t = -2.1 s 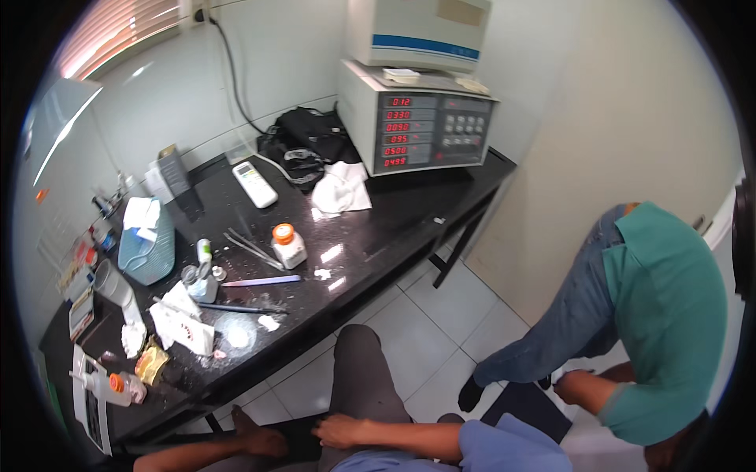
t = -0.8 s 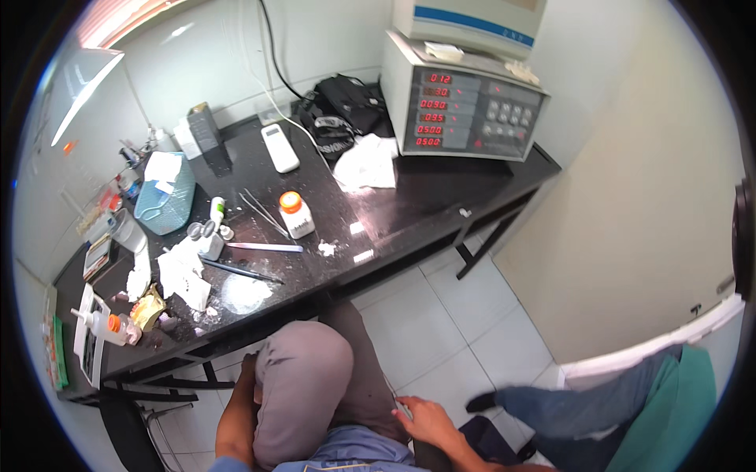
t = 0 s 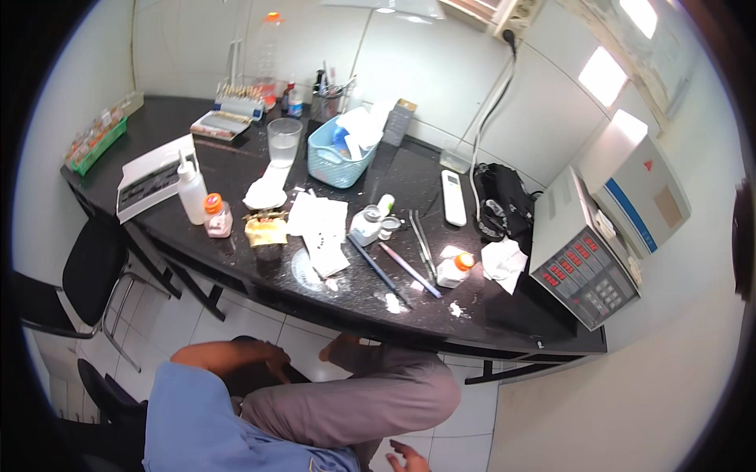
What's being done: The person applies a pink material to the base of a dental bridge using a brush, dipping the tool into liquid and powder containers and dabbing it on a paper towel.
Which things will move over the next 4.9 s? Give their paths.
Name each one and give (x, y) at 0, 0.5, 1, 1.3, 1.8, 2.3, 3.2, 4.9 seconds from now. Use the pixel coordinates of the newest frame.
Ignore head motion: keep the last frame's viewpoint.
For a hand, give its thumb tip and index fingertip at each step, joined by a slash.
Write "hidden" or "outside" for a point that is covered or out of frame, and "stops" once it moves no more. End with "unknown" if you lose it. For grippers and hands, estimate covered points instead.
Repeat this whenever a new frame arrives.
dark blue-handled brush: (379, 270) (379, 270) (389, 258) (351, 119) (309, 111) (366, 210) (359, 256) (332, 219)
brass articulator with yellow and white dental casts: (266, 217) (266, 217) (266, 217) (266, 217) (266, 217) (266, 217) (266, 217) (262, 200)
left hand: (292, 382)/(285, 367) (286, 377)/(280, 360) (288, 368)/(280, 363) (290, 368)/(286, 364) (292, 368)/(289, 366) (286, 369)/(283, 367) (297, 360)/(294, 359) (261, 262)/(258, 242)
right hand: (393, 453)/(397, 439) (404, 279)/(402, 269) (399, 269)/(395, 255) (342, 130)/(350, 124) (300, 123)/(308, 122) (361, 212)/(373, 210) (353, 256)/(356, 243) (286, 241)/(309, 230)

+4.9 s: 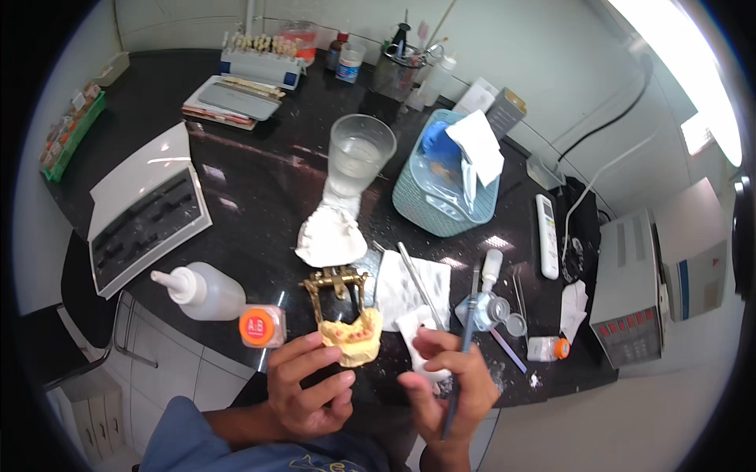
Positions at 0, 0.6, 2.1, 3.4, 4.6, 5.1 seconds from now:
dark blue-handled brush: (464, 348) (477, 379) (456, 371) (492, 410) (447, 416) (444, 415)
folded white paper towel: (419, 334) (424, 346) (422, 339) (405, 371) stops
dental bridge: (426, 345) (426, 345) (431, 343) (414, 364) stops
left hand: (349, 384)/(350, 373) (404, 431)/(395, 365) (400, 410)/(394, 351) (394, 375)/(413, 339) (397, 380)/(409, 340) (397, 381)/(409, 341)
right hand: (393, 371)/(428, 358) (432, 383)/(456, 384) (425, 376)/(437, 385) (472, 413)/(496, 391) (439, 418)/(447, 406) (435, 418)/(443, 406)

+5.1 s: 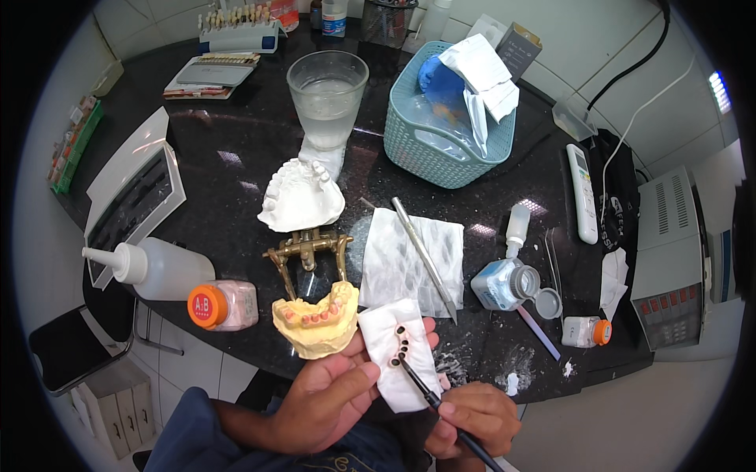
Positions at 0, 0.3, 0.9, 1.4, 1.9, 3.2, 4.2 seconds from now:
dark blue-handled brush: (446, 413) (447, 413) (466, 413) (444, 411) (441, 410) (384, 38) (494, 402)
folded white paper towel: (399, 354) (399, 355) (399, 358) (392, 352) (394, 351) (401, 361) (384, 370)
dental bridge: (402, 347) (401, 347) (400, 347) (394, 341) (397, 341) (402, 351) (389, 360)
right hand: (437, 415)/(445, 403) (439, 415)/(446, 404) (443, 419)/(463, 405) (429, 413)/(446, 404) (426, 409)/(440, 402) (371, 54)/(383, 52) (479, 402)/(489, 384)

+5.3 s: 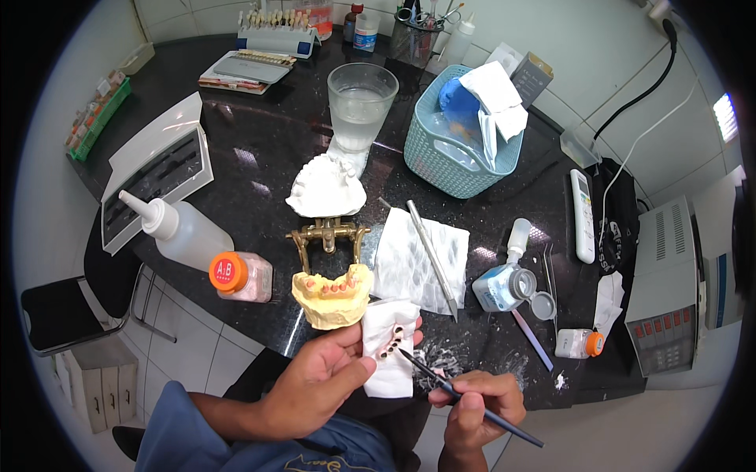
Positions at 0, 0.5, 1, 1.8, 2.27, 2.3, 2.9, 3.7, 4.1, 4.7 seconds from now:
dark blue-handled brush: (468, 399) (466, 399) (493, 401) (470, 400) (473, 401) (474, 401) (471, 406) (468, 402) (488, 404) (477, 415)
right hand: (466, 390)/(461, 381) (458, 387)/(455, 379) (467, 394)/(484, 380) (434, 383)/(449, 375) (437, 387)/(455, 377) (438, 389)/(455, 379) (440, 391)/(450, 378) (432, 383)/(445, 374) (456, 400)/(471, 381) (445, 407)/(463, 393)

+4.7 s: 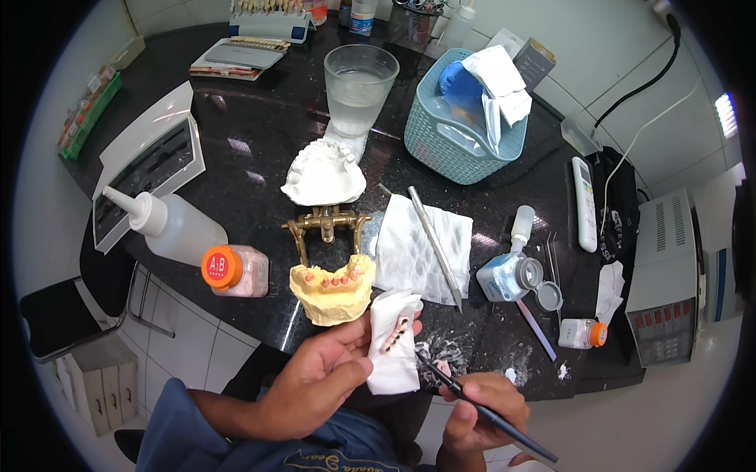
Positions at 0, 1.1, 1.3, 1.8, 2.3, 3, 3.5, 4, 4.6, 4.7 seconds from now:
dark blue-handled brush: (484, 409) (430, 408) (430, 408) (428, 409) (472, 415) (510, 386) (571, 396) (453, 17) (491, 15) (525, 30)
folded white paper towel: (393, 343) (396, 343) (397, 343) (403, 345) (410, 347) (443, 350) (439, 341) (438, 334) (411, 338) (410, 338)
dental bridge: (396, 334) (401, 334) (401, 334) (406, 336) (411, 338) (434, 348) (428, 343) (428, 337) (403, 338) (402, 337)
right hand: (451, 401)/(469, 387) (404, 389)/(428, 386) (403, 389)/(426, 387) (403, 389)/(425, 386) (432, 387)/(463, 374) (484, 353)/(507, 345) (588, 355)/(569, 291) (408, 29)/(426, 40) (428, 34)/(438, 34) (451, 24)/(455, 21)

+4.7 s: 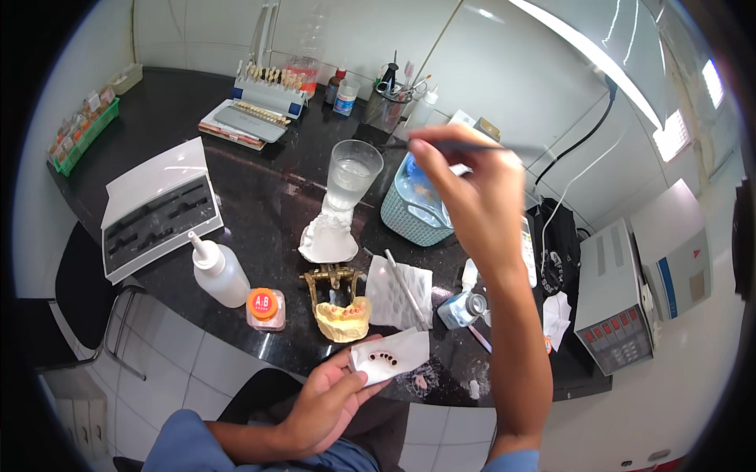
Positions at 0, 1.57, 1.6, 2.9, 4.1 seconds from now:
dark blue-handled brush: (463, 146) (435, 404) (433, 404) (429, 405) (509, 237)
left hand: (368, 376)/(380, 341) (363, 374)/(367, 338) (363, 373)/(368, 338) (359, 375)/(362, 339) (366, 377)/(371, 343)
right hand: (419, 146)/(421, 140) (421, 398)/(435, 388) (420, 399)/(433, 389) (414, 401)/(429, 393) (495, 226)/(496, 214)

